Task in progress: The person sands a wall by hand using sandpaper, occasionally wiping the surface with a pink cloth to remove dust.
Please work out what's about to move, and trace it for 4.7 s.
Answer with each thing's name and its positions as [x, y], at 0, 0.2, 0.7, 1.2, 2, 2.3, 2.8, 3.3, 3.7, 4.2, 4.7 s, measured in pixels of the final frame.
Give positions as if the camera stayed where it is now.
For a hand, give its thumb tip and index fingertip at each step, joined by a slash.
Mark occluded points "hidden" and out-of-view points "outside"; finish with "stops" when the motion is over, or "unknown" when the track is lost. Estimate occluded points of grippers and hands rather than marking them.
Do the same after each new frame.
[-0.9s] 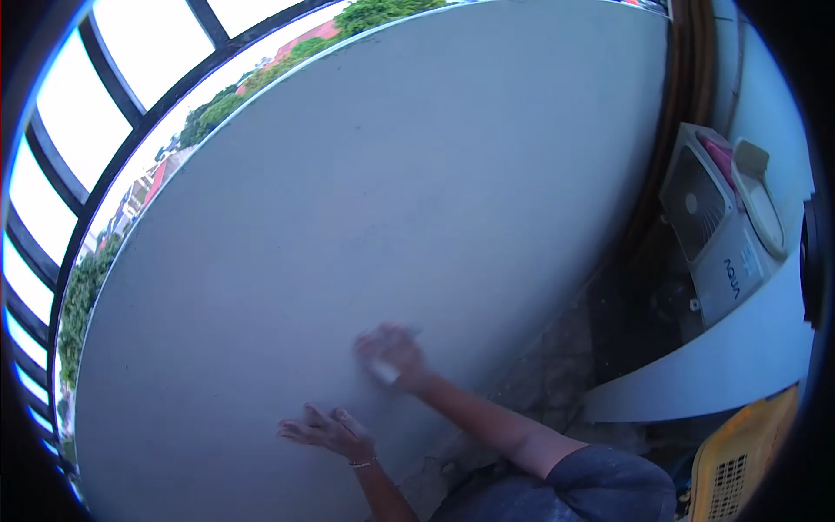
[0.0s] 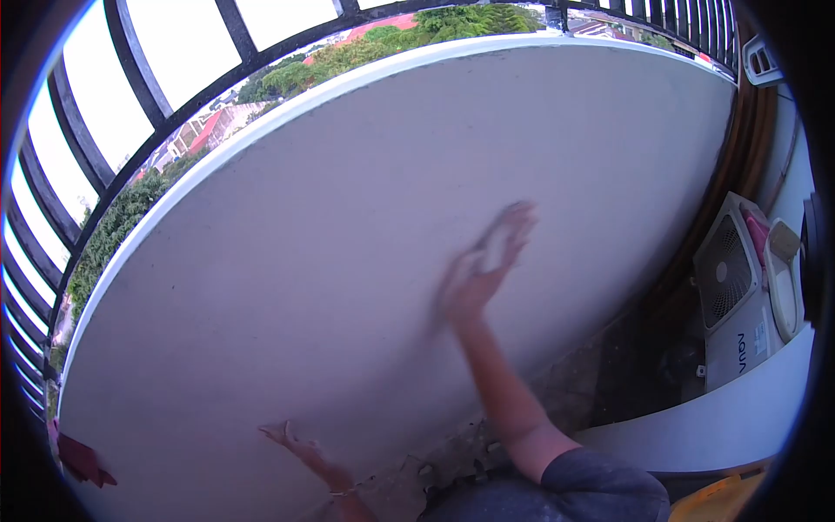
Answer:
folded sandpaper sheet: [493, 248] [411, 333] [392, 330] [448, 294] [427, 332] [519, 324] [434, 297] [412, 302] [486, 298] [498, 286] [516, 251]
left hand: [304, 442]/[273, 424] [325, 431]/[282, 415] [325, 397]/[285, 405] [332, 393]/[290, 403] [371, 408]/[328, 398] [342, 373]/[290, 358] [299, 366]/[333, 332] [269, 377]/[298, 336] [269, 362]/[303, 327] [282, 350]/[308, 311] [300, 351]/[309, 310]
right hand: [470, 249]/[509, 220] [404, 329]/[409, 297] [394, 326]/[383, 307] [436, 303]/[451, 265] [445, 340]/[424, 323] [495, 331]/[522, 297] [402, 294]/[442, 255] [389, 304]/[428, 269] [471, 292]/[512, 287] [485, 282]/[518, 268] [499, 247]/[534, 227]

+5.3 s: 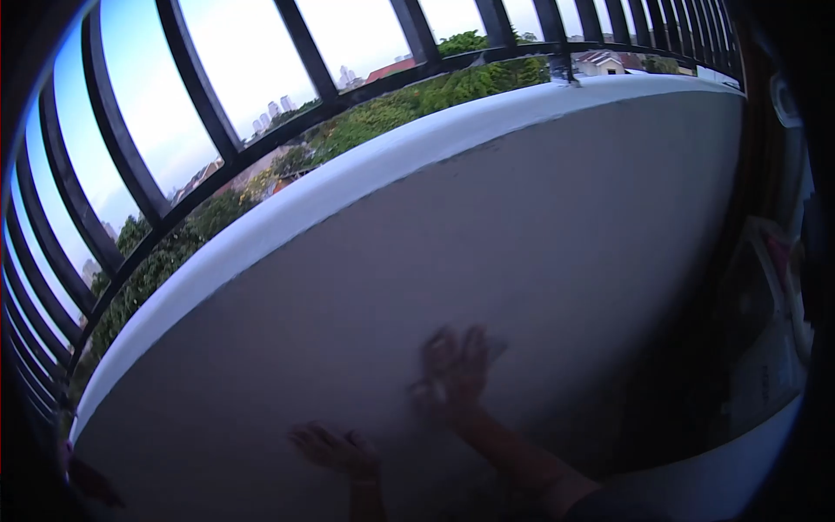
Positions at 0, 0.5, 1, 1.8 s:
folded sandpaper sheet: [450, 368] [399, 413] [321, 442] [339, 472]
left hand: [352, 434]/[312, 422] [327, 491]/[326, 492] outside/[350, 520] outside
right hand: [431, 381]/[450, 345] [389, 419]/[364, 410] [326, 458]/[286, 464] [348, 470]/[317, 490]

